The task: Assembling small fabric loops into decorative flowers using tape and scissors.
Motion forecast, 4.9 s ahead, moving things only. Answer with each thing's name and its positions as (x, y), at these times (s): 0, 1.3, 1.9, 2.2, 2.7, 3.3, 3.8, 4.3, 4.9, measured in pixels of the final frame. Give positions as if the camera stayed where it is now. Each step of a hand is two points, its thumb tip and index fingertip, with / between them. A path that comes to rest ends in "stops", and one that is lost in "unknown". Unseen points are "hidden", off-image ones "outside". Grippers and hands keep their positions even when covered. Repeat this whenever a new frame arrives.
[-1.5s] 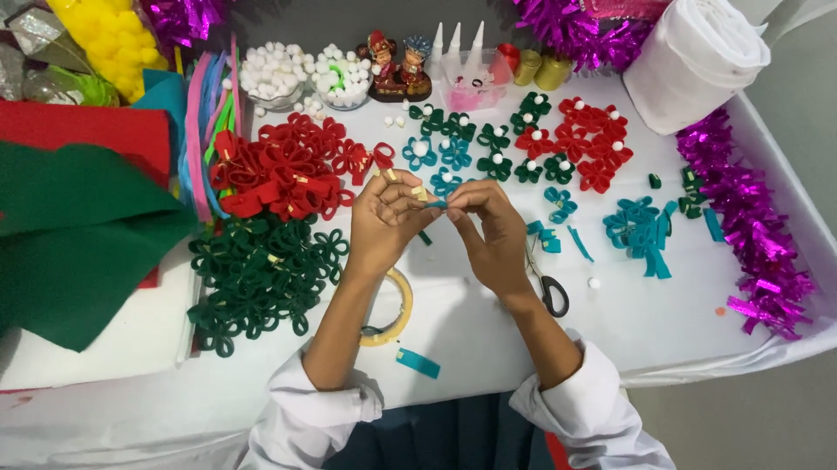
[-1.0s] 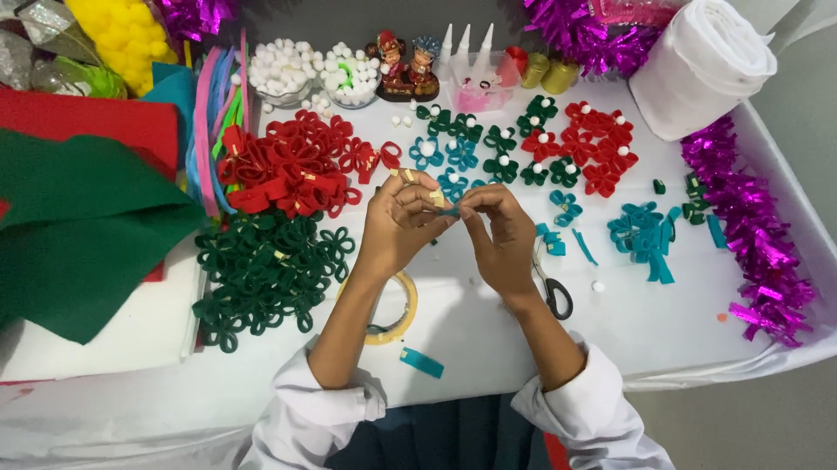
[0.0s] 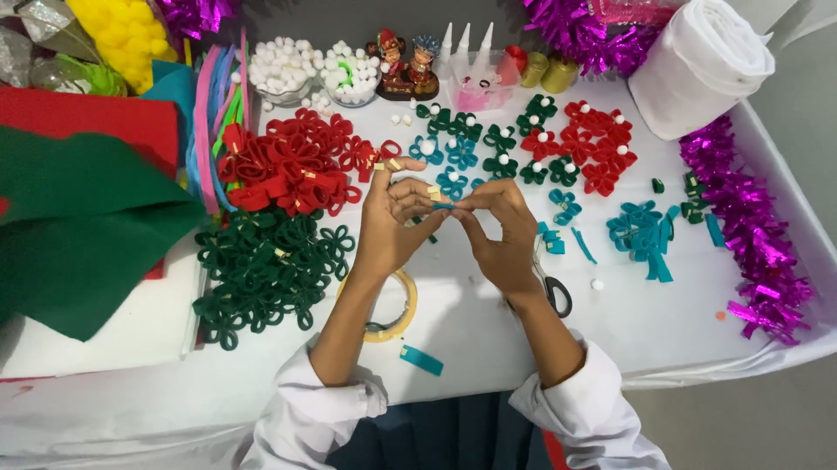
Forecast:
teal felt strip: (445, 206) (513, 214) (513, 233) stops
teal felt strip: hidden hidden hidden (659, 256) (659, 250) (502, 162) (457, 213) (444, 206) (449, 214)
left hand: (447, 214)/(423, 168) (419, 188)/(400, 152) (420, 188)/(404, 164) (423, 187)/(413, 163) (421, 182)/(412, 161) (457, 204)/(423, 155) (440, 200)/(407, 154) (431, 193)/(410, 162) (446, 210)/(434, 177)
right hand: (458, 205)/(456, 203) (526, 206)/(525, 206) (621, 188)/(629, 187) (678, 236)/(678, 237) (708, 238)/(694, 234) (513, 173)/(510, 163) (468, 197)/(474, 224) (459, 211)/(457, 206) (457, 210)/(463, 206)

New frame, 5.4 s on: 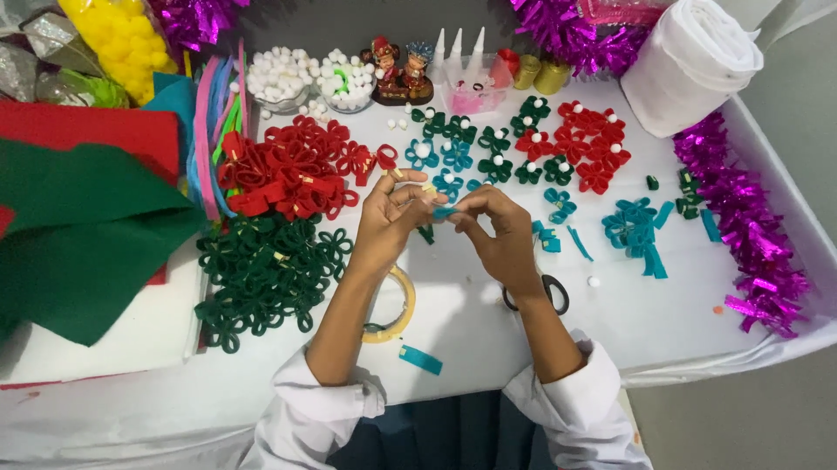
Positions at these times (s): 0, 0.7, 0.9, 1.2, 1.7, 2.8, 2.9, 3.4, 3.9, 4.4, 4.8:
teal felt strip: (445, 213) (441, 208) (442, 209) (443, 230) (447, 248) (445, 209) (447, 209) (451, 212) (453, 213) (450, 213) (463, 214)
left hand: (433, 202)/(426, 175) (439, 211)/(421, 176) (445, 219)/(425, 178) (451, 242)/(450, 185) (450, 258)/(457, 218) (455, 214)/(437, 191) (455, 214)/(436, 191) (460, 217)/(436, 196) (463, 219)/(440, 199) (461, 222)/(434, 194) (471, 225)/(446, 193)
right hand: (451, 216)/(453, 210) (452, 218)/(451, 209) (453, 217)/(454, 210) (468, 199)/(464, 188) (461, 205)/(442, 202) (465, 210)/(467, 212) (464, 210)/(466, 211) (467, 208)/(467, 210) (470, 208)/(480, 208) (469, 208)/(464, 207) (484, 206)/(476, 213)

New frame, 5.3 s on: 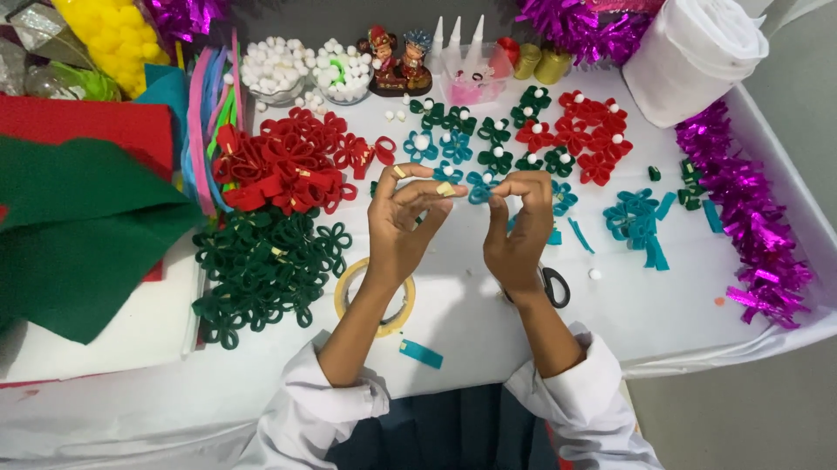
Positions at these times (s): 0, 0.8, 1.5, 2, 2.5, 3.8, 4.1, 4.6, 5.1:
teal felt strip: (496, 197) (440, 200) (451, 205) (451, 209) (453, 209) (518, 237) stops
left hand: (451, 203)/(434, 174) (456, 212)/(424, 162) (444, 202)/(417, 161) (448, 204)/(421, 161) (443, 201)/(417, 160) (416, 184)/(401, 163) (414, 182)/(399, 161) (417, 178)/(402, 164) (419, 180)/(405, 166)
right hand: (501, 188)/(494, 194) (466, 198)/(458, 199) (467, 200)/(458, 198) (461, 204)/(455, 210) (462, 203)/(456, 204) (527, 232)/(516, 227) (566, 198)/(557, 194) (664, 257)/(662, 249) (656, 252)/(658, 242)

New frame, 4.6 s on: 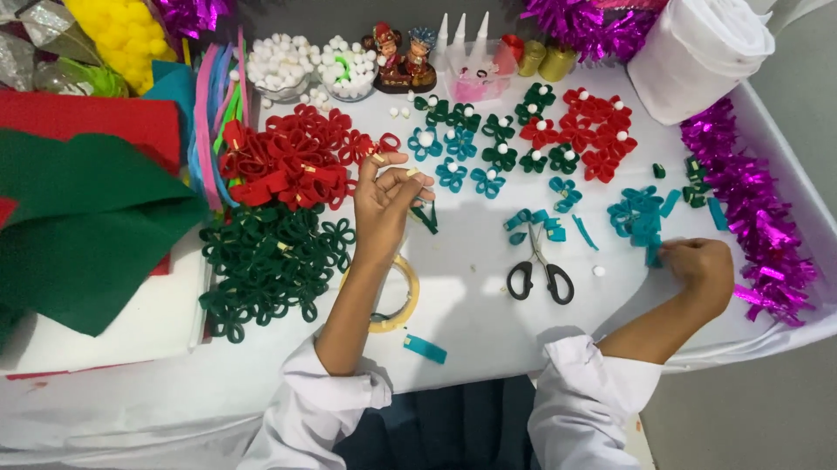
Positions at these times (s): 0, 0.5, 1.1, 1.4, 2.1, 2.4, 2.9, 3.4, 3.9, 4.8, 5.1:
teal felt strip: (660, 252) (656, 239) (722, 177) (514, 158) (466, 166) (448, 176) (431, 142) (428, 212) (396, 199) stops
black-handled scissors: (539, 264) (539, 264) (539, 264) (539, 264) (539, 264) (539, 264) (534, 255) (532, 289) (487, 203) (468, 201) (466, 204)
left hand: (418, 174)/(404, 160) (421, 176)/(407, 162) (439, 191)/(428, 169) (435, 193)/(444, 181) (423, 183)/(427, 164) (441, 196)/(438, 184) (429, 181)/(429, 166) (437, 189)/(427, 154) (432, 204)/(422, 150) (429, 202)/(422, 154) (427, 202)/(424, 159)
right hand: (665, 255)/(663, 248) (657, 250)/(659, 241) (709, 191)/(740, 167) (513, 151)/(514, 137) (474, 163)/(477, 147) (455, 179)/(456, 164) (515, 278)/(542, 266) (530, 317)/(546, 294) (496, 251)/(500, 188) (482, 236)/(485, 204) (480, 234)/(481, 204)

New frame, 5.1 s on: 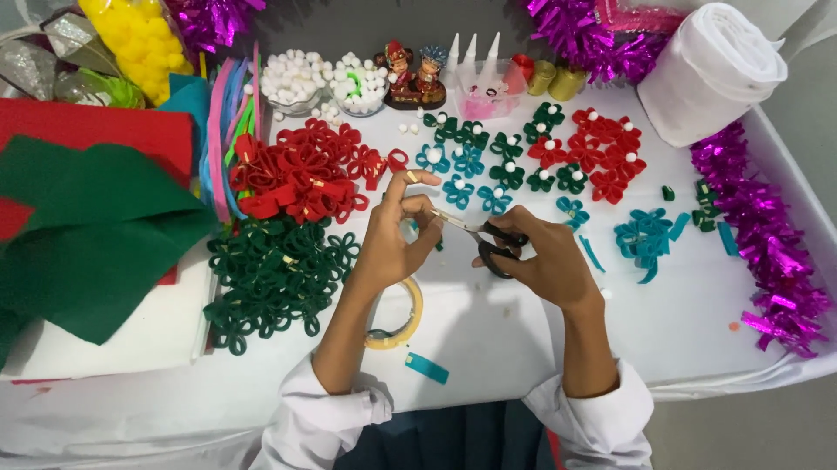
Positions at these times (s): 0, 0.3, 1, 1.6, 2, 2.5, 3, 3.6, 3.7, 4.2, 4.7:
teal felt strip: (415, 227) (415, 229) (416, 222) (419, 212) (421, 211) (464, 185) (456, 193) (454, 195) (451, 196) (450, 203) (424, 193)
black-handled scissors: (484, 238) (483, 240) (483, 250) (454, 270) (460, 274) stops
left hand: (439, 223)/(437, 181) (438, 228)/(436, 187) (436, 218)/(408, 167) (400, 187)/(373, 160) (397, 187)/(366, 160) (422, 196)/(361, 155) (447, 206)/(383, 164) (447, 210)/(392, 161) (446, 208)/(393, 161) (453, 213)/(415, 167) (427, 197)/(390, 167)
right hand: (491, 256)/(493, 226) (485, 256)/(487, 228) (484, 272)/(477, 241) (434, 249)/(442, 244) (417, 228)/(425, 230) (487, 186)/(494, 188) (463, 202)/(472, 204) (455, 199)/(461, 200) (455, 203)/(461, 202) (458, 204)/(465, 202) (455, 251)/(437, 245)

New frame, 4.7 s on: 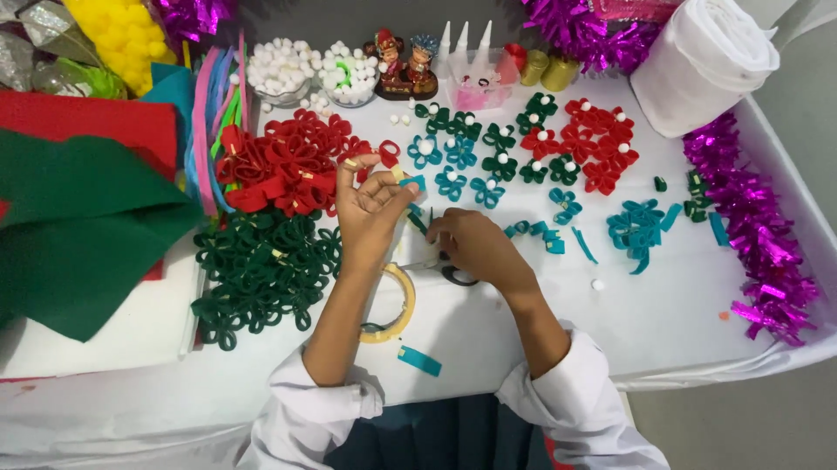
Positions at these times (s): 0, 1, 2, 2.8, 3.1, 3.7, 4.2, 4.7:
teal felt strip: (413, 184) (424, 192) (433, 199) (432, 196) (431, 195) (432, 193) (435, 192) (438, 197)
left hand: (416, 188)/(379, 158) (423, 192)/(395, 162) (435, 208)/(402, 170) stops
right hand: (446, 242)/(428, 237) (448, 200)/(445, 197) (447, 206)/(453, 192) (445, 194)/(450, 194) stops

